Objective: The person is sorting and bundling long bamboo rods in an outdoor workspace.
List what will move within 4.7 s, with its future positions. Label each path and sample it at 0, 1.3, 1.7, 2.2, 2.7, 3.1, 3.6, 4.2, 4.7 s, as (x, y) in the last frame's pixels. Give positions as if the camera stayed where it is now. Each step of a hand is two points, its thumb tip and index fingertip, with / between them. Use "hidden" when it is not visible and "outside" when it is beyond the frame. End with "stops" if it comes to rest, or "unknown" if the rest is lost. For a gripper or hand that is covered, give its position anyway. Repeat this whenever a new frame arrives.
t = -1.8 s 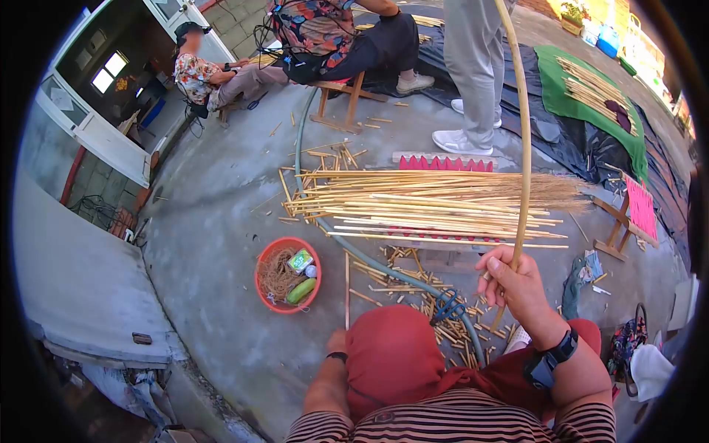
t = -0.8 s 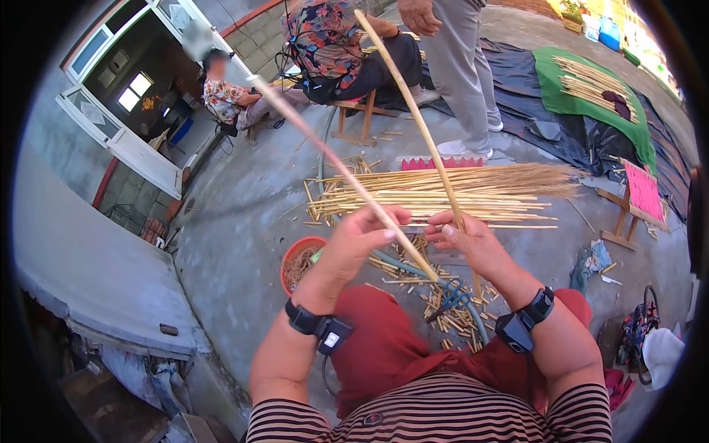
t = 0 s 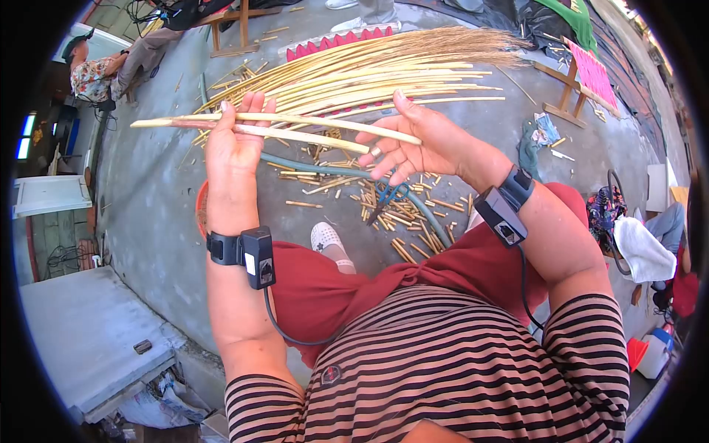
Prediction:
bundle of bamboo rods: (282, 117) (246, 128) (223, 135) (250, 138) (270, 159) (267, 142) (278, 146) (491, 62) (471, 43)
left hand: (225, 103)/(236, 101) (207, 108)/(222, 89) (178, 117)/(186, 98) (204, 105)/(218, 98) (185, 103)/(203, 94) (221, 96)/(241, 98) (230, 91)/(246, 96) (328, 71)/(323, 57) (325, 86)/(324, 85)
right hand: (397, 93)/(363, 141) (401, 198)/(405, 193) (386, 212)/(386, 215) (354, 182)/(367, 163) (343, 203)/(343, 226) (340, 150)/(322, 183) (328, 178)/(344, 195) (416, 98)/(402, 90) (405, 85)/(399, 78)

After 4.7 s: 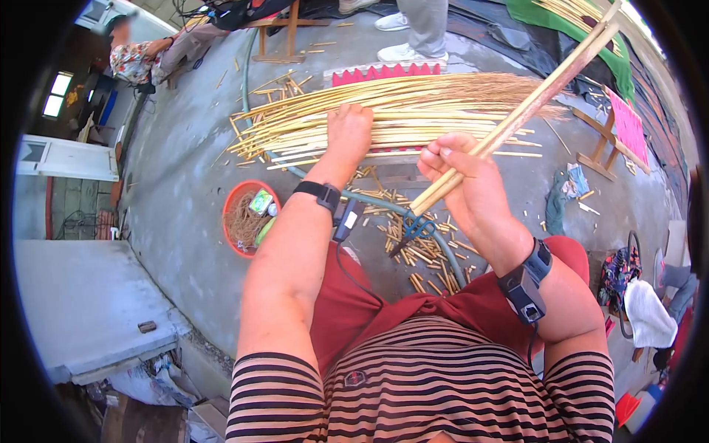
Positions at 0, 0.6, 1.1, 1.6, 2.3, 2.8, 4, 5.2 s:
bundle of bamboo rods: (521, 114) (485, 120) (500, 122) (432, 177) (564, 120) (436, 113) (510, 167) (555, 151)
yellow bamboo rod: hidden hidden (411, 72) (372, 166) (390, 112) (342, 153) (505, 157) hidden
left hand: (368, 122)/(367, 121) (366, 118)/(368, 116) (361, 88)/(369, 73) (365, 100)/(379, 91) (337, 136)/(347, 119) (296, 140)/(304, 121) (472, 234)/(471, 238) (472, 215)/(469, 231)
right hand: (449, 149)/(444, 140) (424, 175)/(420, 170) (439, 177)/(428, 172) (395, 223)/(374, 216) (483, 159)/(471, 149) (459, 207)/(449, 203) (499, 145)/(480, 129) (541, 127)/(516, 128)

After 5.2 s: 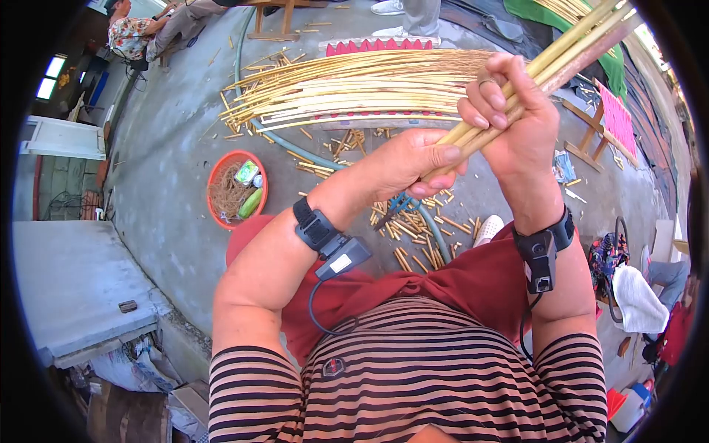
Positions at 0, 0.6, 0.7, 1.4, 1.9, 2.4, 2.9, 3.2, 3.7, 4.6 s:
bundle of bamboo rods: (537, 83) (485, 89) (487, 87) (503, 117) (490, 116) (518, 140) (537, 111) (534, 90) (555, 87) (493, 71)
left hand: (461, 147)/(459, 170) (469, 173)/(477, 189) (474, 173)/(473, 181) (465, 211)/(466, 191) (418, 150)/(415, 136) (454, 234)/(458, 224) (462, 179)/(455, 167) (469, 167)/(465, 145) (398, 101)/(399, 91) (373, 81)/(375, 78)
right hand: (522, 60)/(500, 60) (479, 51)/(496, 92) (477, 51)/(493, 89) (537, 55)/(524, 71) (549, 61)/(539, 67) (590, 72)/(579, 75) (555, 71)/(543, 75) (489, 86)/(482, 87) (561, 52)/(543, 47) (486, 49)/(476, 52)

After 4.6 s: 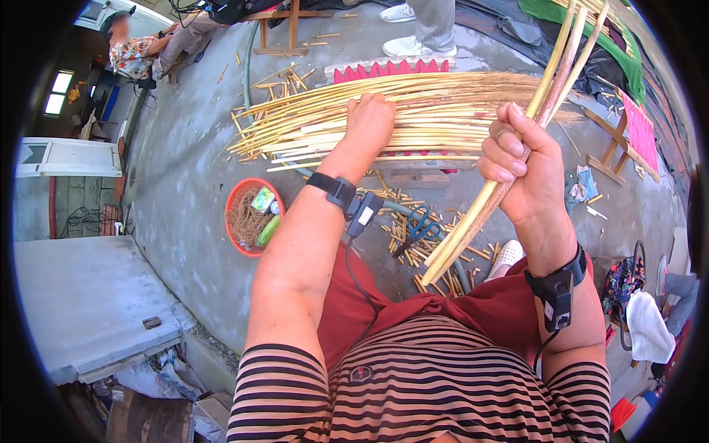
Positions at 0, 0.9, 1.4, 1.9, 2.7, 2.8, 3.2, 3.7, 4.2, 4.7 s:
bundle of bamboo rods: (523, 138) (528, 149) (536, 155) (527, 149) (513, 147) (514, 148) (517, 154) (521, 152) (473, 171) (489, 212)
pair of thin bamboo rods: hidden hidden hidden hidden hidden hidden (395, 130) (406, 90) (436, 174) (465, 212)
left hand: (385, 117)/(388, 113) (382, 108)/(382, 103) (384, 121)/(381, 111) (383, 130)/(384, 129) (388, 131)/(389, 131) (389, 132)/(389, 131) (398, 132)/(397, 129) (407, 107)/(409, 101) (457, 198)/(469, 188) (462, 228)/(481, 232)
right hand: (516, 107)/(505, 113) (511, 120)/(499, 124) (519, 132)/(508, 137) (515, 127)/(504, 131) (498, 129)/(487, 134) (499, 130)/(488, 136) (501, 134)/(490, 142) (501, 132)/(485, 125) (462, 143)/(448, 134) (493, 154)/(481, 148)

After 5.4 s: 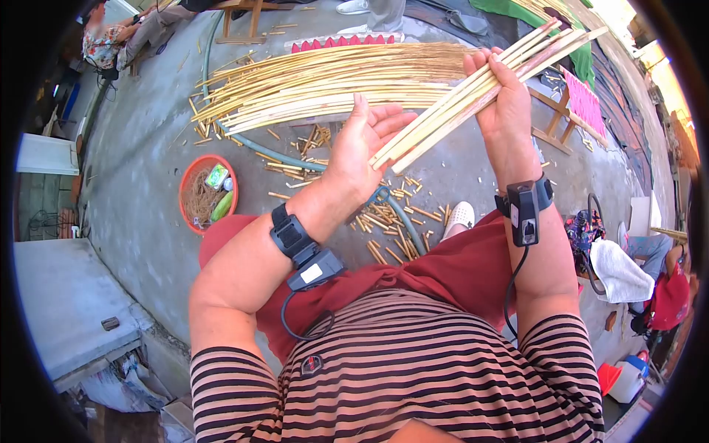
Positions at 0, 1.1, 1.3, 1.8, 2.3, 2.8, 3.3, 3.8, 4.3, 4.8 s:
bundle of bamboo rods: (482, 91) (329, 107) (331, 116) (316, 108) (330, 112) (332, 113) (306, 118) (256, 77) (278, 66) (249, 72)
left hand: (353, 96)/(401, 109) (305, 36)/(326, 41) (298, 30)/(309, 47) (278, 28)/(279, 49) (289, 24)/(303, 27) (299, 24)/(300, 39) (264, 45)/(260, 62) (243, 39)/(246, 56) (269, 34)/(288, 48) (264, 35)/(282, 62)
right hand: (493, 58)/(492, 53) (342, 149)/(332, 159) (329, 146)/(326, 145) (334, 168)/(341, 159) (358, 178)/(350, 174) (332, 158)/(336, 161) (331, 178)/(345, 173) (392, 84)/(353, 98) (427, 56)/(369, 56) (418, 61)/(363, 63)

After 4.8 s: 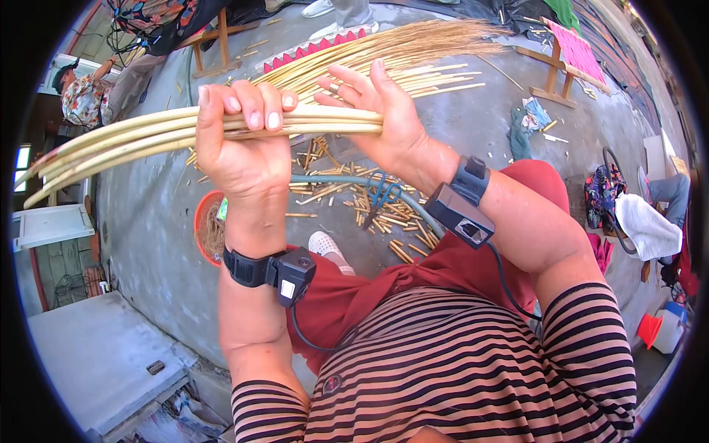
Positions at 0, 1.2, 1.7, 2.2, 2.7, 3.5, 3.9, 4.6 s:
bundle of bamboo rods: (205, 127) (202, 111) (200, 80) (207, 118) (206, 114) (225, 129) (240, 159) (249, 126)
left hand: (200, 91)/(229, 112) (205, 81)/(215, 105) (252, 77)/(266, 104) (171, 77)/(187, 89) (162, 80)/(180, 102) (161, 83)/(174, 97) (157, 99)/(185, 96) (204, 79)/(216, 99)
right hand: (386, 56)/(330, 72) (307, 92)/(292, 125) (303, 184)/(320, 175) (336, 216)/(351, 204) (345, 188)/(352, 180) (317, 200)/(331, 192) (328, 233)/(343, 219) (325, 175)/(331, 155)

